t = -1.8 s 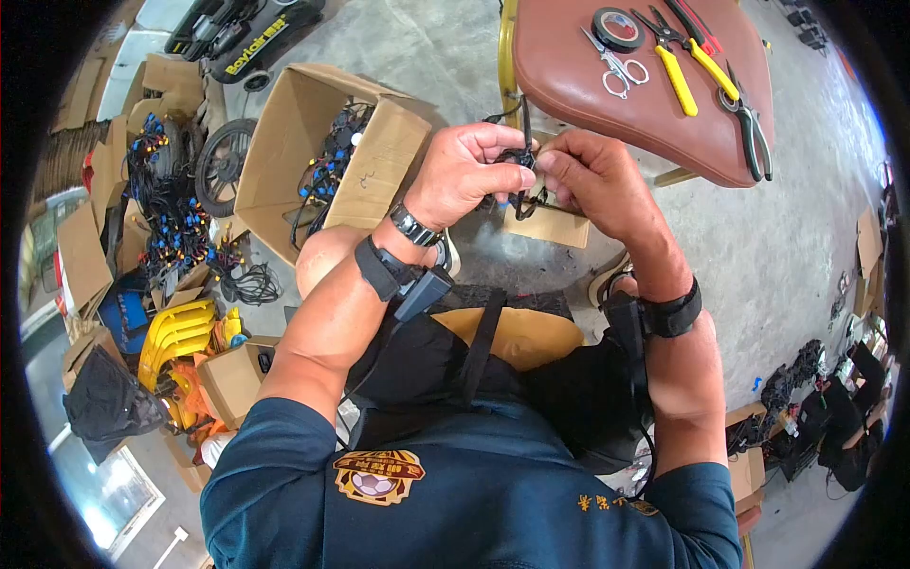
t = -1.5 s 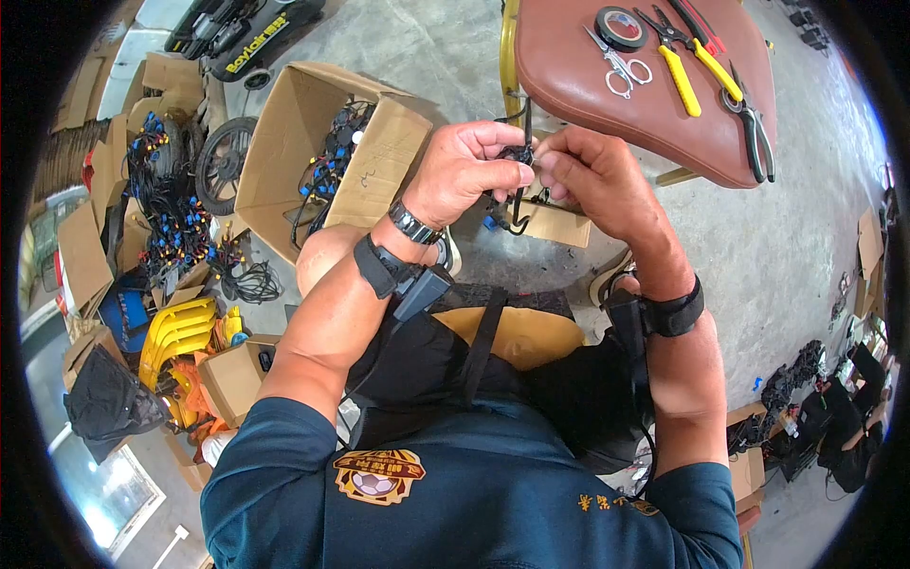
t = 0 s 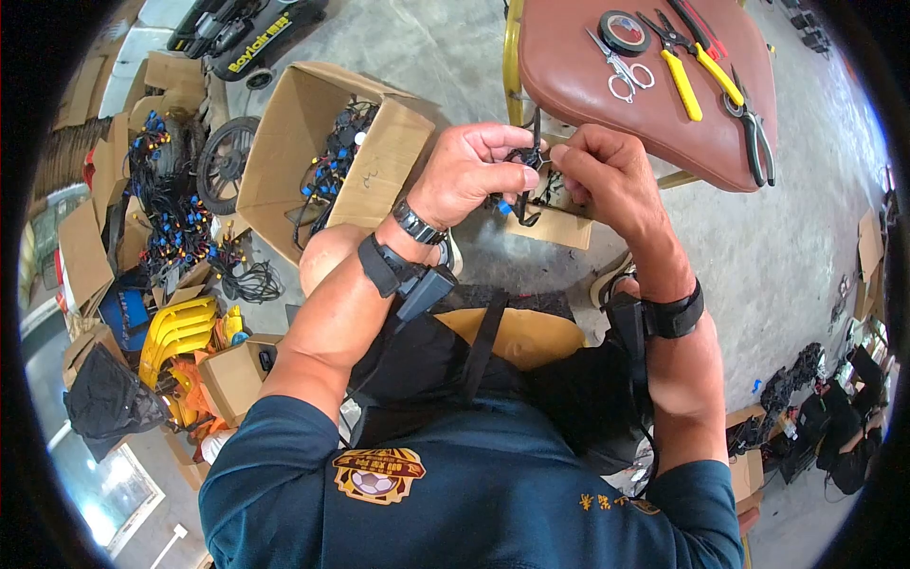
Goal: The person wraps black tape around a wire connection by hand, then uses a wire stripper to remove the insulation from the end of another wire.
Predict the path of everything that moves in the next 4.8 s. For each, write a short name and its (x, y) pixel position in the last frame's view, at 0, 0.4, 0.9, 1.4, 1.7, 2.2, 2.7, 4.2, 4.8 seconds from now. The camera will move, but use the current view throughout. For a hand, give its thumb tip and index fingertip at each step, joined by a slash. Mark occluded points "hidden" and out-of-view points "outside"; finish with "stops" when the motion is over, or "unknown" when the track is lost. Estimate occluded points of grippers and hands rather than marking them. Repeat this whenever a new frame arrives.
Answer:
black taped cable with blue connector: (528, 159) (527, 159) (526, 147) (537, 150) (539, 152) (539, 149) (552, 142) (607, 116) (604, 128)
left hand: (532, 174)/(543, 148) (531, 173)/(542, 145) (510, 136)/(530, 129) (520, 147)/(533, 135) (523, 155)/(536, 138) (522, 155)/(535, 134) (525, 160)/(534, 149) (536, 217)/(535, 218) (526, 207)/(536, 179)
right hand: (556, 150)/(562, 170) (554, 156)/(554, 167) (542, 178)/(539, 149) (548, 182)/(554, 181) (559, 179)/(562, 171) (556, 170)/(561, 170) (575, 152)/(570, 163) (643, 119)/(628, 136) (632, 133)/(620, 148)

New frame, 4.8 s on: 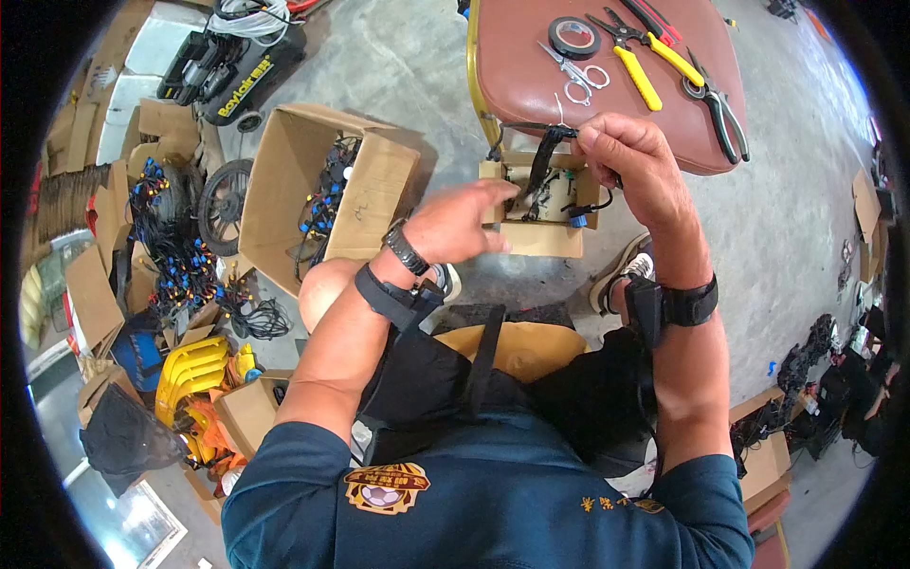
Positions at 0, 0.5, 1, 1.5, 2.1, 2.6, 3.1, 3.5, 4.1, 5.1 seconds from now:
black taped cable with blue connector: (557, 135) (504, 174) (490, 169) (485, 173) (491, 180) (495, 174) (478, 151) (482, 164) (490, 179) (498, 189)
black-handled needle-nose pliers: (715, 104) (715, 104) (715, 104) (715, 104) (715, 104) (719, 101) (537, 174) (524, 208) (530, 214) (537, 218)
left hand: (503, 222)/(510, 194) (484, 181)/(495, 160) (472, 178)/(479, 160) (471, 182)/(471, 171) (475, 189)/(474, 175) (480, 184)/(481, 178) (468, 163)/(467, 157) (469, 173)/(467, 164) (483, 190)/(479, 182) (481, 200)/(481, 195)
right hand: (585, 135)/(576, 151) (526, 175)/(526, 186) (511, 168)/(508, 167) (504, 170)/(498, 161) (663, 73)/(660, 45) (721, 119)/(734, 99) (543, 200)/(528, 185) (541, 241)/(534, 226) (548, 240)/(550, 235) (556, 230)/(542, 228)

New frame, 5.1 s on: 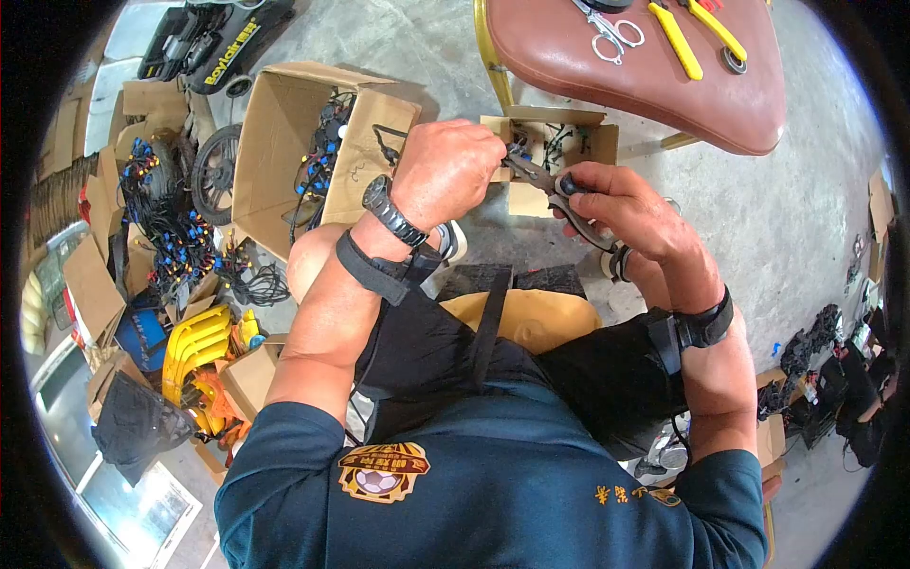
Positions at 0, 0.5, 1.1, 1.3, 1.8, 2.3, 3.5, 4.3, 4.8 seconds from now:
black taped cable with blue connector: (510, 152) (508, 132) (499, 127) (507, 126) (501, 109) (496, 111) (515, 119) stops
black-handled needle-nose pliers: (556, 189) (556, 186) (581, 172) (704, 102) (757, 71) stops
left hand: (491, 165)/(491, 159) (493, 142)/(495, 129) (482, 141)/(485, 128) (487, 140)/(489, 128) (489, 127)/(488, 119) (476, 135)/(491, 110) (499, 131)/(507, 113) (505, 127)/(511, 112) (504, 132)/(515, 123)
right hand: (577, 204)/(560, 198) (574, 210)/(565, 192) (611, 200)/(580, 172) (727, 119)/(697, 74) (756, 84)/(770, 64) (524, 131)/(523, 92) (515, 154)/(508, 154) (524, 159)/(520, 164) (523, 163)/(521, 165)

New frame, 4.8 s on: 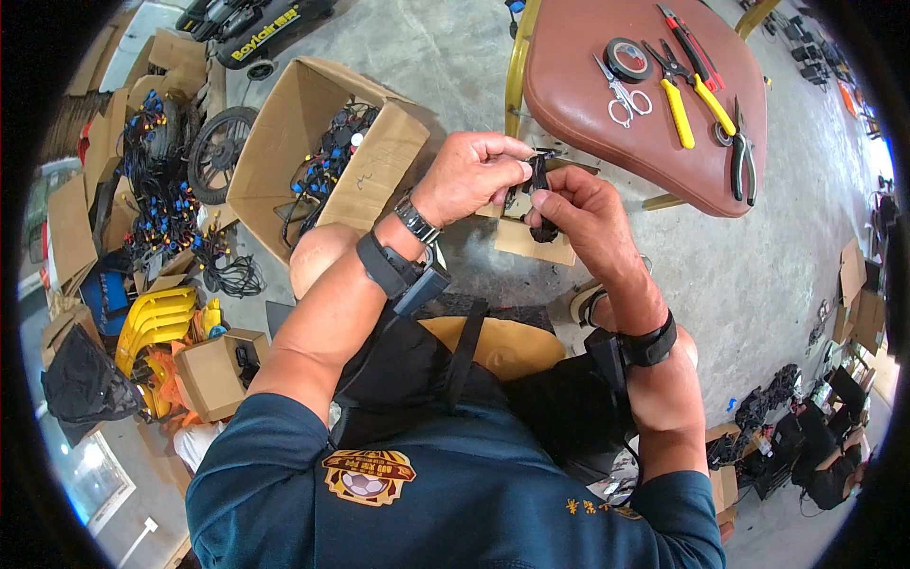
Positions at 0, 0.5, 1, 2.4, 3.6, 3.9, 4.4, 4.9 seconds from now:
black taped cable with blue connector: (539, 162) (540, 174) (536, 180) (542, 209) (544, 187) (546, 182) (548, 184) (544, 190)
left hand: (524, 167)/(533, 161) (527, 175)/(530, 170) (520, 178)/(524, 173) (529, 203)/(534, 198) (528, 193)/(533, 184) (529, 186)/(531, 178) (534, 185)/(536, 177) (527, 192)/(532, 183)
right hand: (537, 195)/(533, 197) (537, 202)/(535, 208) (557, 205)/(562, 197) (561, 201)/(555, 189) (565, 206)/(562, 187) (566, 198)/(568, 182) (568, 198)/(570, 183) (563, 207)/(567, 195)

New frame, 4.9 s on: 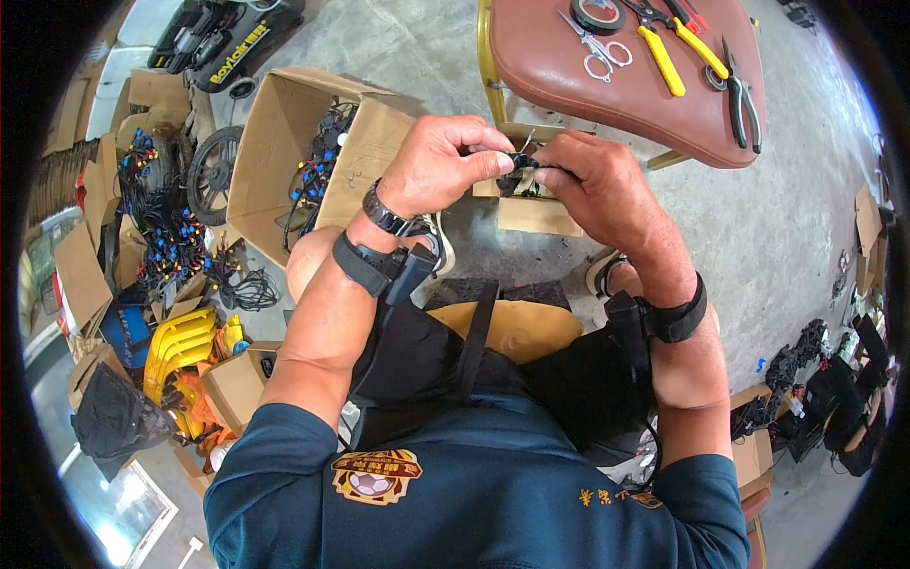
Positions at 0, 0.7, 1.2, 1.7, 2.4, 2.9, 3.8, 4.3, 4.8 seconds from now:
black taped cable with blue connector: (523, 161) (535, 168) (521, 160) (507, 138) (501, 132) (505, 137) (523, 132) (495, 163) (511, 175)
black-handled needle-nose pliers: (739, 92) (739, 92) (739, 92) (746, 89) (751, 77) (740, 57) (740, 83) stops
yellow-handled wire stripper: (665, 38) (665, 38) (665, 38) (665, 38) (665, 38) (665, 38) (682, 34) (505, 120) (513, 128)
left hand: (507, 166)/(511, 156) (516, 166)/(518, 161) (513, 143)/(513, 175) (503, 128)/(504, 149) (489, 122)/(500, 133) (492, 126)/(506, 140) (513, 122)/(519, 139) (495, 112)/(516, 146) (522, 125)/(521, 169)
right hand: (546, 177)/(549, 163) (555, 177)/(550, 164) (680, 94)/(681, 77) (743, 106)/(760, 90) (741, 93)/(758, 82) (713, 67)/(720, 49) (736, 63)/(735, 44) (550, 138)/(540, 108) (531, 167)/(537, 132)

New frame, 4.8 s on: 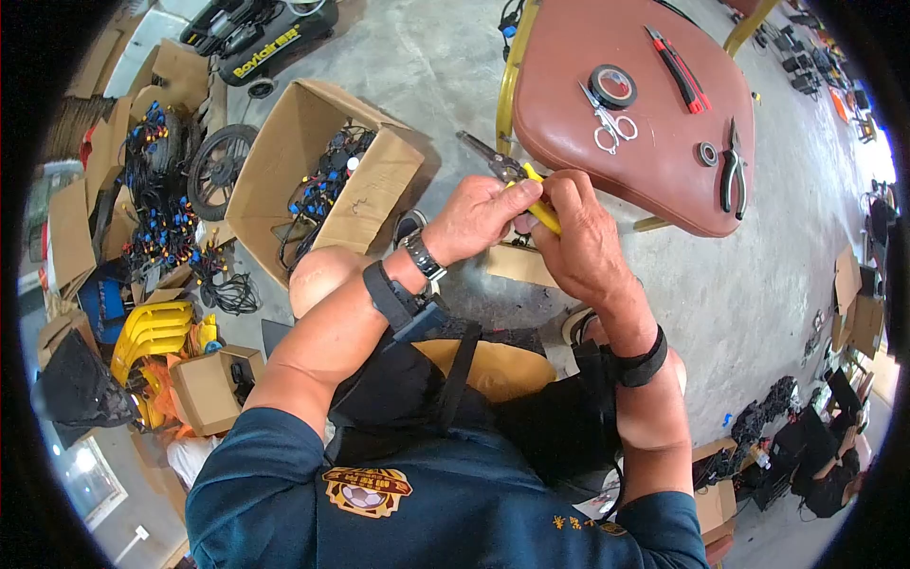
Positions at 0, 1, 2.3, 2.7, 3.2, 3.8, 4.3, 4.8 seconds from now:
black taped cable with blue connector: (518, 229) (502, 174) (504, 183) (506, 184) (508, 175) (510, 180) (524, 200) (537, 203)
yellow-handled wire stripper: (525, 186) (556, 188) (543, 192) (547, 193) (656, 152) (663, 145) stops
left hand: (535, 187)/(526, 225) (498, 175)/(501, 174) (500, 177)/(500, 182) (502, 173)/(503, 173) (494, 178)/(510, 173) (493, 187)/(514, 176) (505, 201)/(521, 180) (516, 212)/(526, 198)
right hand: (536, 224)/(547, 194) (584, 219)/(567, 173) (575, 229)/(554, 182) (568, 225)/(552, 183) (651, 174)/(661, 138) (590, 183)/(593, 162) (534, 216)/(533, 211) (563, 197)/(561, 200)

